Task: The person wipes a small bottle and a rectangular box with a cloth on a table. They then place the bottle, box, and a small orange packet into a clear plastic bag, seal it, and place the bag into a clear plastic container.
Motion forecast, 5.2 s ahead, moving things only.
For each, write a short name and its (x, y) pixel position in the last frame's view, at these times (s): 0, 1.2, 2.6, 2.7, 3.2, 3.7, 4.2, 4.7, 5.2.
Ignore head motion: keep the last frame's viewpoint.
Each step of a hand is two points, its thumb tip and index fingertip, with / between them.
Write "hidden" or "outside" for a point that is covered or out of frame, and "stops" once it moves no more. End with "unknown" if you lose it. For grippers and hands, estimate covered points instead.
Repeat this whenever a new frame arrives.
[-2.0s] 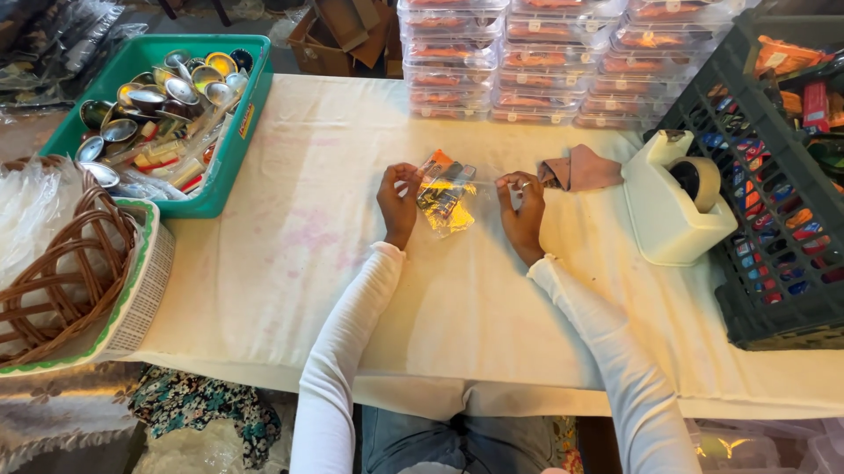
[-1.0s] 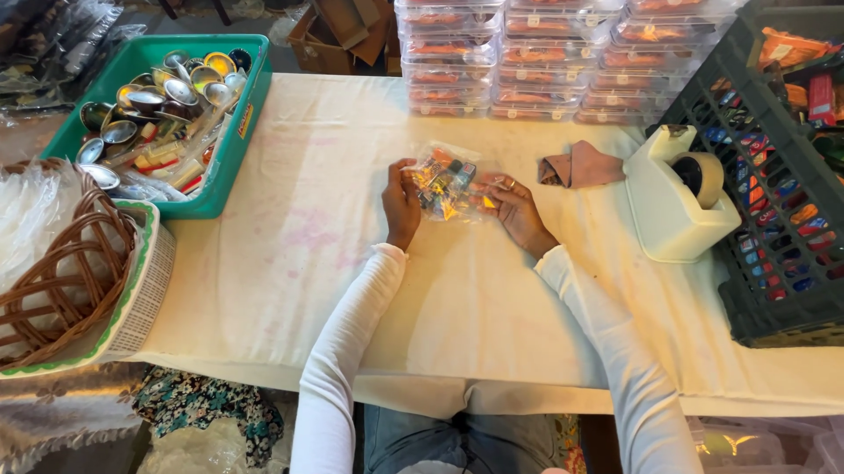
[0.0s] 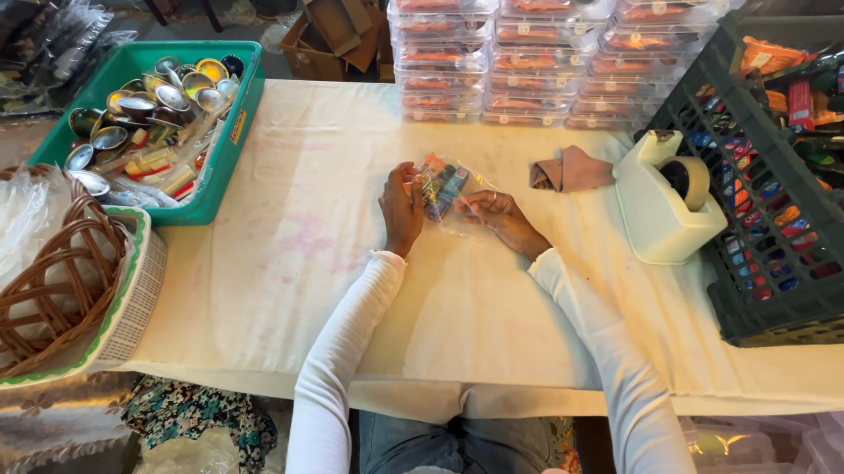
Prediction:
clear plastic bag: (452, 195) (457, 183) (430, 194) (430, 194) (388, 182) (392, 183) (418, 172) (432, 179) (435, 188)
Colgate toothpaste box: (451, 187) hidden (475, 194) (490, 174) (493, 175) (474, 196) (472, 181) (474, 175) (462, 178)
left hand: (417, 178)/(410, 164) (438, 199)/(430, 153) (409, 175)/(400, 153) (408, 175)/(404, 153) (361, 177)/(379, 166) (366, 177)/(381, 164) (420, 181)/(418, 161) (440, 199)/(432, 163) (446, 211)/(447, 181)
right hand: (475, 206)/(464, 199) (467, 220)/(456, 200) (469, 217)/(492, 184) (489, 199)/(504, 180) (518, 181)/(509, 174) (504, 185)/(485, 192) (483, 196)/(482, 183) (486, 193)/(497, 180) (481, 198)/(487, 179)

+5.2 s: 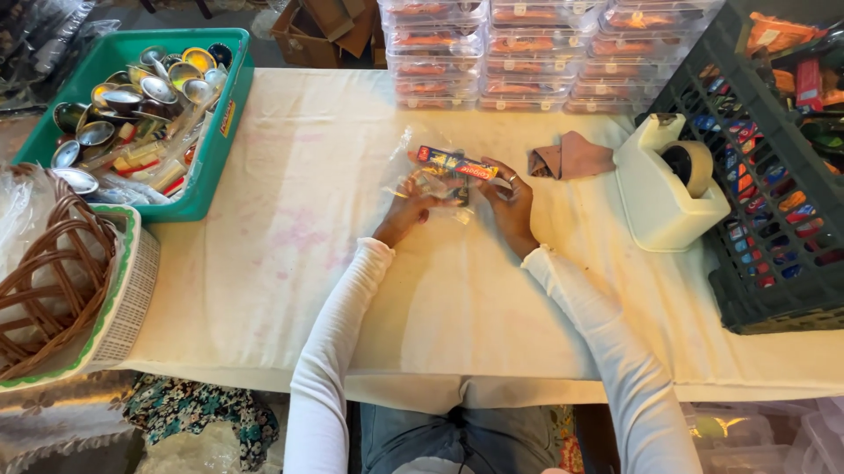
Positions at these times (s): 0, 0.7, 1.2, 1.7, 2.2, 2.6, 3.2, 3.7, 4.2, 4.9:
clear plastic bag: (429, 174) (420, 187) (442, 196) (446, 199) (448, 200) (448, 200) (449, 202) (410, 152) (416, 155) (417, 156)
Colgate toothpaste box: (456, 163) (444, 180) (448, 174) (450, 173) (451, 177) (452, 176) (447, 171) (382, 134) (392, 134) (397, 139)
small dark bottle: (460, 182) (460, 182) (460, 182) (460, 182) (460, 182) (460, 182) (460, 182) (454, 179) (448, 198) (469, 173)
left hand: (440, 197)/(441, 167) (380, 162)/(395, 146) (418, 178)/(421, 155) (420, 175)/(424, 167) (433, 191)/(431, 178) (429, 178)/(433, 177) (429, 179)/(434, 184) (365, 155)/(383, 151) (365, 154)/(390, 159) (373, 155)/(395, 158)
right hand: (476, 184)/(481, 164) (465, 195)/(468, 172) (471, 192)/(476, 167) (474, 191)/(483, 168) (479, 188)/(482, 170) (472, 190)/(479, 168) (478, 186)/(483, 179) (471, 189)/(468, 175) (467, 196)/(457, 180) (469, 192)/(483, 170)

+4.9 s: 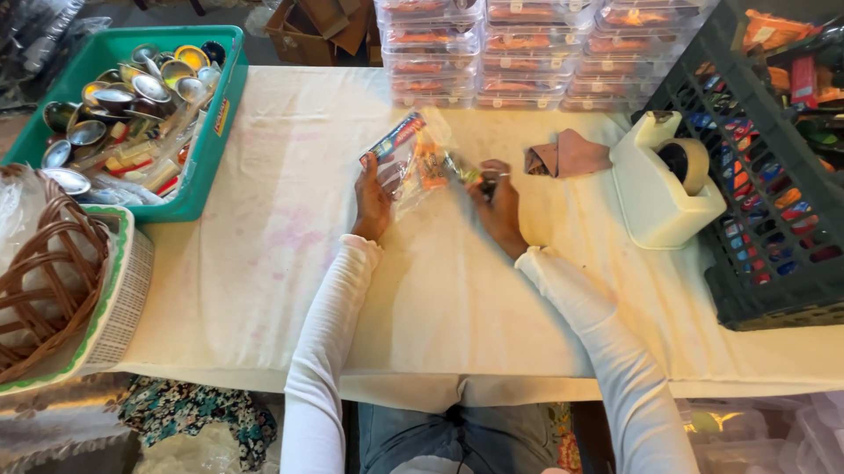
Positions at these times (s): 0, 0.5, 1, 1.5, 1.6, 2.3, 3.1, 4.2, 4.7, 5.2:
clear plastic bag: (413, 155) (431, 176) (426, 187) (432, 191) (432, 190) (431, 185) (405, 146) (404, 147) (408, 154) (425, 172)
Colgate toothpaste box: (393, 138) (419, 154) (424, 160) (430, 162) (430, 161) (431, 160) (381, 134) (385, 133) (393, 135) (416, 152)
small dark bottle: (467, 172) (490, 157) (466, 181) (441, 179) (441, 176) (424, 176) (386, 150) (391, 150) (397, 153) (413, 168)
small orange packet: (430, 165) (430, 165) (430, 165) (430, 165) (430, 165) (430, 165) (430, 165) (435, 207) (484, 158) (480, 171)
left hand: (369, 155)/(390, 158) (393, 158)/(407, 169) (399, 162)/(409, 167) (405, 164)/(414, 169) (412, 170)/(417, 170) (424, 183)/(418, 171) (379, 158)/(377, 154) (381, 158)/(381, 151) (388, 159)/(385, 153) (405, 168)/(401, 163)
right hand: (466, 191)/(479, 169) (505, 170)/(509, 159) (485, 182)/(483, 173) (474, 186)/(471, 169) (473, 185)/(472, 166) (471, 184)/(468, 182) (432, 219)/(428, 181) (448, 203)/(460, 208) (476, 174)/(491, 164) (496, 163)/(502, 158)

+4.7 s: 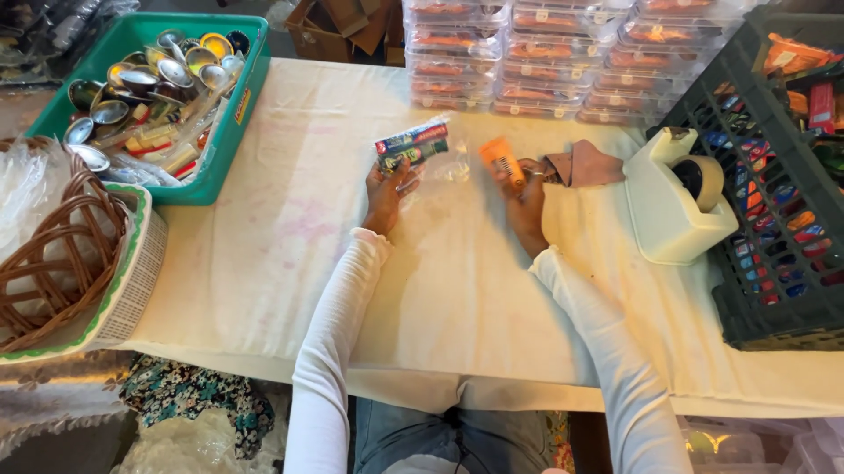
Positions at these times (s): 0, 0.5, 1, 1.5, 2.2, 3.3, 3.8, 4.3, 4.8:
clear plastic bag: (425, 155) (441, 175) (444, 184) (441, 187) (440, 190) (433, 180) (444, 184) (473, 169) (496, 162)
Colgate toothpaste box: (411, 136) (433, 154) (439, 165) (438, 169) (441, 170) (440, 163) (451, 169) (484, 164) (527, 161)
small dark bottle: (414, 154) (429, 169) (432, 179) (435, 182) (432, 182) (429, 174) (435, 180) (470, 172) (507, 163)
small orange packet: (502, 163) (496, 177) (481, 200) (448, 202) (429, 200) (411, 191) (414, 194) (445, 182) (478, 169)
left hand: (405, 159)/(402, 154) (421, 170)/(417, 164) (430, 179)/(408, 157) (409, 173)/(392, 154) (402, 169)/(399, 160) (472, 226)/(475, 196) (466, 197)/(469, 192) (454, 171)/(460, 174) (455, 126)/(463, 130)
right hand: (492, 179)/(506, 170) (512, 170)/(518, 165) (495, 183)/(496, 180) (475, 198)/(472, 188) (467, 215)/(462, 209) (503, 176)/(519, 154) (486, 193)/(496, 157) (479, 199)/(486, 147) (523, 155)/(539, 138)

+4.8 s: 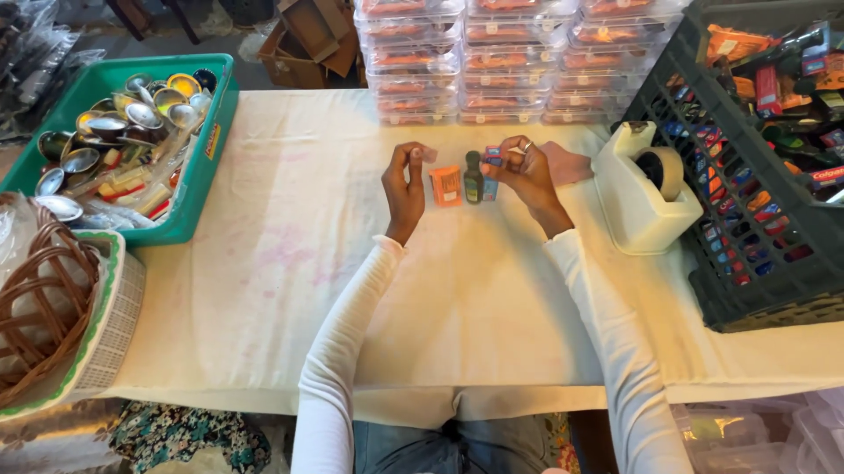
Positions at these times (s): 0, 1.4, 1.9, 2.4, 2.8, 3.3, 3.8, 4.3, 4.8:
Colgate toothpaste box: (491, 174) (476, 179) (476, 180) (475, 183) (475, 183) (474, 182) (483, 173) (480, 171) (477, 179)
small dark bottle: (472, 178) (457, 182) (456, 182) (454, 184) (456, 185) (456, 184) stops
left hand: (416, 147)/(425, 150) (428, 159)/(425, 150) (425, 164)/(429, 155) (422, 167)/(424, 163) (411, 161)/(422, 165) (422, 161)/(400, 147) (419, 153)/(420, 144) (421, 157)/(425, 144) (422, 196)/(432, 189)
right hand: (487, 168)/(502, 150) (493, 162)/(492, 153) (493, 165)/(492, 157) (503, 166)/(493, 165) (499, 170)/(493, 170) (487, 171)/(493, 163) (501, 164)/(523, 145) (499, 164)/(508, 148) (500, 194)/(502, 184)

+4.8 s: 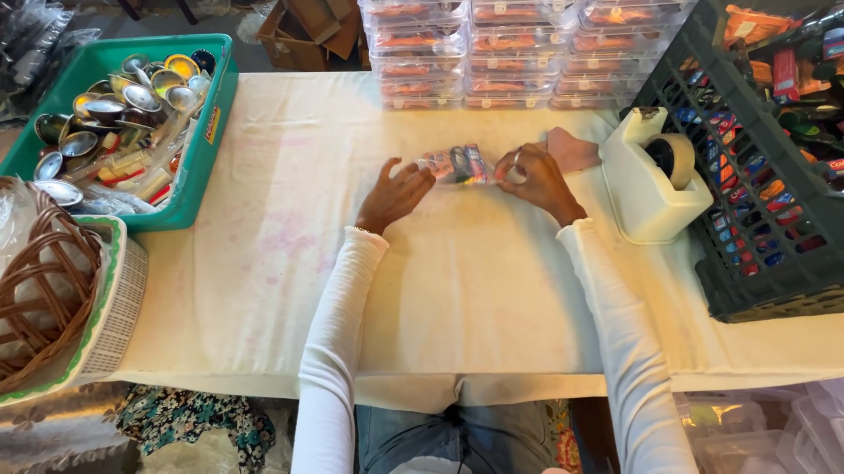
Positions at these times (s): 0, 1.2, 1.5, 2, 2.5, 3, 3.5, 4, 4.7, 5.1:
left hand: (421, 181)/(431, 174) (484, 226)/(476, 173) (482, 222)/(476, 170) (482, 222)/(476, 176) (478, 221)/(473, 176) (478, 217)/(474, 174) (478, 216)/(473, 174) (477, 212)/(468, 171) (410, 161)/(398, 139) (404, 158)/(396, 140)
right hand: (501, 179)/(503, 168) (513, 182)/(518, 161) (538, 287)/(534, 245) outside outside outside unknown

